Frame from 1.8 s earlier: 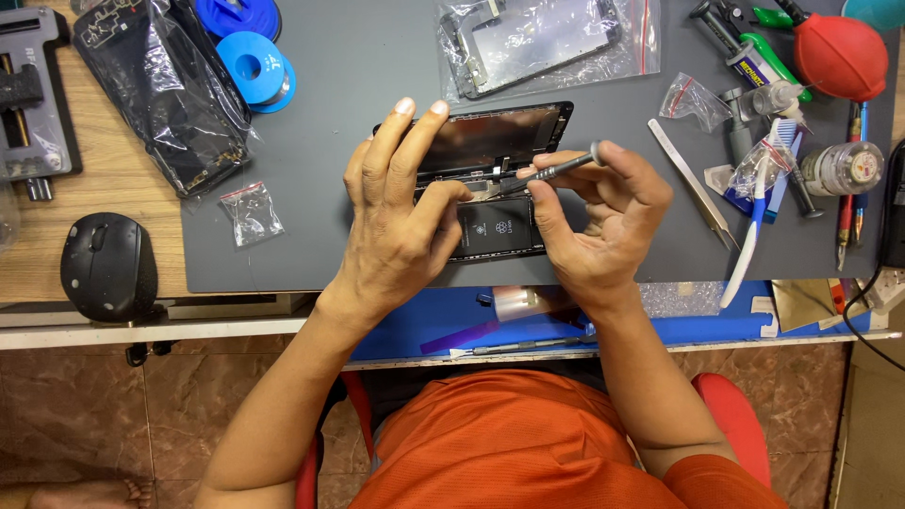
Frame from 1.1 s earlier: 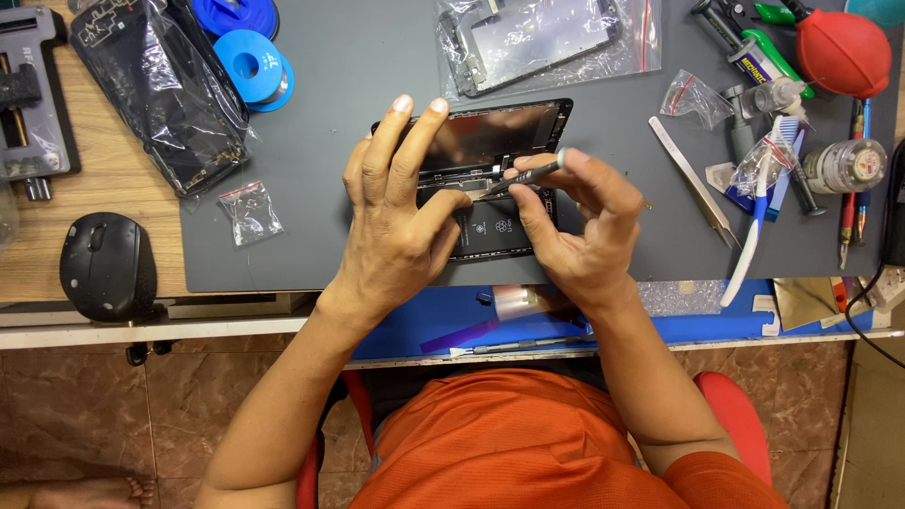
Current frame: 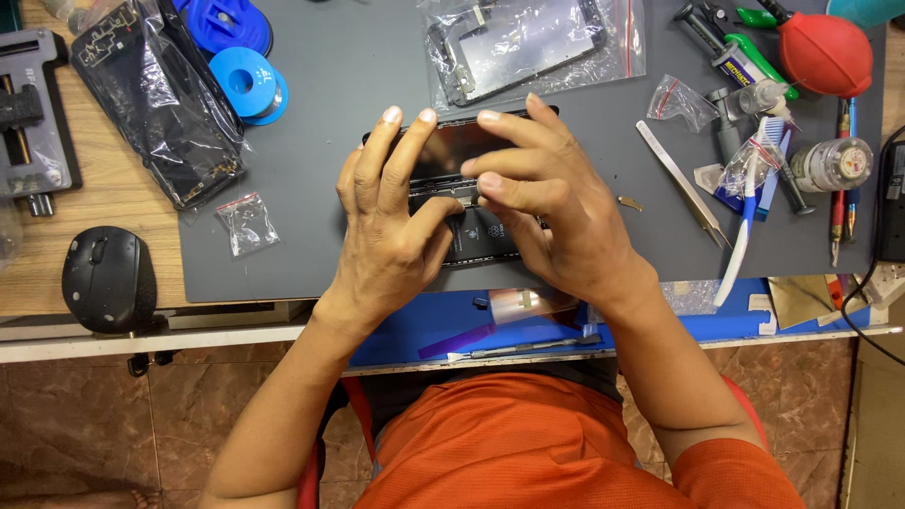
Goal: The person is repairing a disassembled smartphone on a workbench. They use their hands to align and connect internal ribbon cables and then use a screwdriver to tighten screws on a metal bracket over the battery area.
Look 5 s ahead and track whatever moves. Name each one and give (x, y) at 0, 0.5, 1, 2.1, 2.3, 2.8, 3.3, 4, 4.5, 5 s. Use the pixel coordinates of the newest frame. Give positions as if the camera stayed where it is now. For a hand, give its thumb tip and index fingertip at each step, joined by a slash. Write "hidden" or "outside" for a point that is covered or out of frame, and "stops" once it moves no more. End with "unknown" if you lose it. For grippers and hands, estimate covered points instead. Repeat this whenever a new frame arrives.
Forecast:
gray precision screwdriver: (486, 192) (491, 198) (651, 201) (656, 173) (584, 180) (546, 184) stops
opened black smartphone: (458, 191) (459, 189) (475, 185) (474, 185) (473, 187) (463, 189) stops
left hand: (444, 202)/(453, 206) (444, 196)/(456, 204) (440, 197)/(450, 206) (454, 201)/(457, 200) (466, 203)/(457, 201) (472, 208)/(449, 208) (465, 205)/(451, 208) stops
right hand: (492, 195)/(489, 189) (478, 201)/(502, 197) (636, 206)/(699, 195) (624, 179)/(730, 148) (566, 191)/(651, 154) (530, 196)/(610, 155) (523, 200)/(600, 157) stops

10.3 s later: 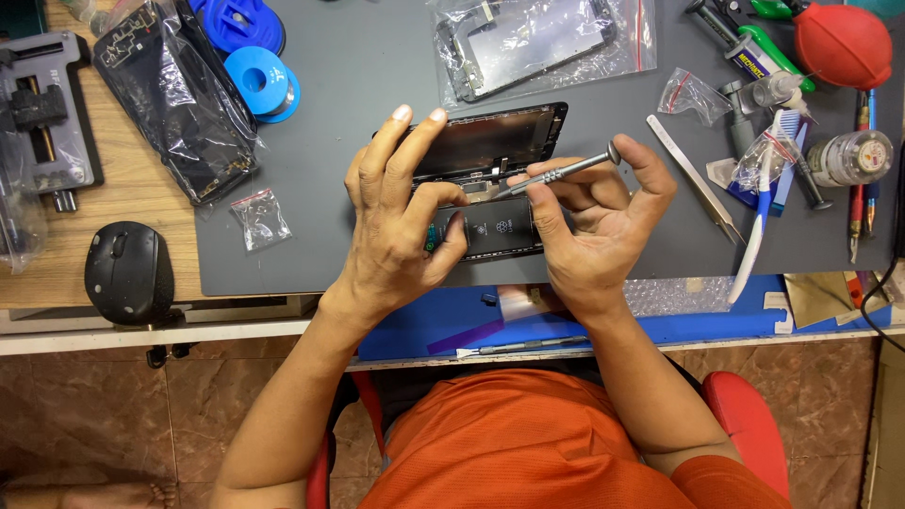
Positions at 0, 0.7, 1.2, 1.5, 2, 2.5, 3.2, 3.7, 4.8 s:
gray precision screwdriver: (552, 175) (547, 171) (554, 182) (552, 182) (552, 183) (549, 183) (550, 181) (549, 182) (520, 167)
left hand: (455, 212)/(455, 200) (474, 202)/(456, 204) (474, 202)/(455, 205) (474, 203)/(455, 206) (473, 203)/(454, 206) (474, 203)/(455, 206) (474, 202)/(456, 205) (474, 203)/(456, 206) (437, 217)/(455, 195)
right hand: (535, 189)/(617, 147) (535, 175)/(607, 134) (537, 191)/(617, 152) (532, 196)/(612, 155) (532, 196)/(613, 156) (532, 194)/(611, 154) (530, 194)/(611, 154) (530, 193)/(610, 153) (503, 182)/(565, 140)

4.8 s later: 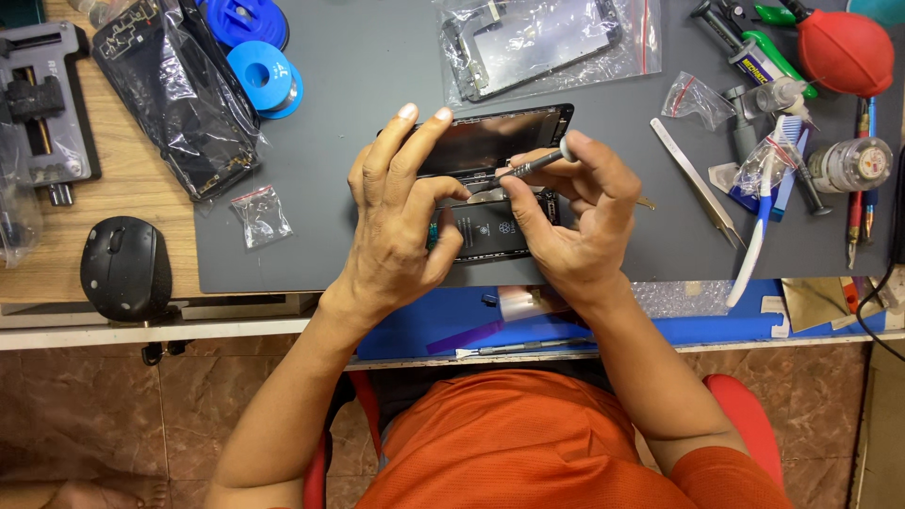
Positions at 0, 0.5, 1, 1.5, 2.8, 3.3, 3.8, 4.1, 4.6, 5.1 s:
gray precision screwdriver: (526, 168) (512, 167) (513, 168) (510, 167) (482, 183) (477, 178) (592, 172) (620, 180) (616, 180) (605, 169)
left hand: (440, 216)/(459, 195) (428, 209)/(461, 171) (425, 212)/(460, 169) (427, 211)/(460, 168) (421, 209)/(461, 167) (420, 211)/(460, 167) (420, 209)/(460, 170) (430, 184)/(476, 193) (437, 185)/(474, 182) (373, 171)/(371, 113)
right hand: (508, 183)/(573, 142) (498, 182)/(556, 139) (499, 182)/(559, 139) (497, 182)/(553, 136) (482, 192)/(487, 185) (491, 181)/(485, 179) (631, 160)/(672, 143) (586, 159)/(609, 107) (582, 169)/(587, 120) (572, 153)/(573, 117)

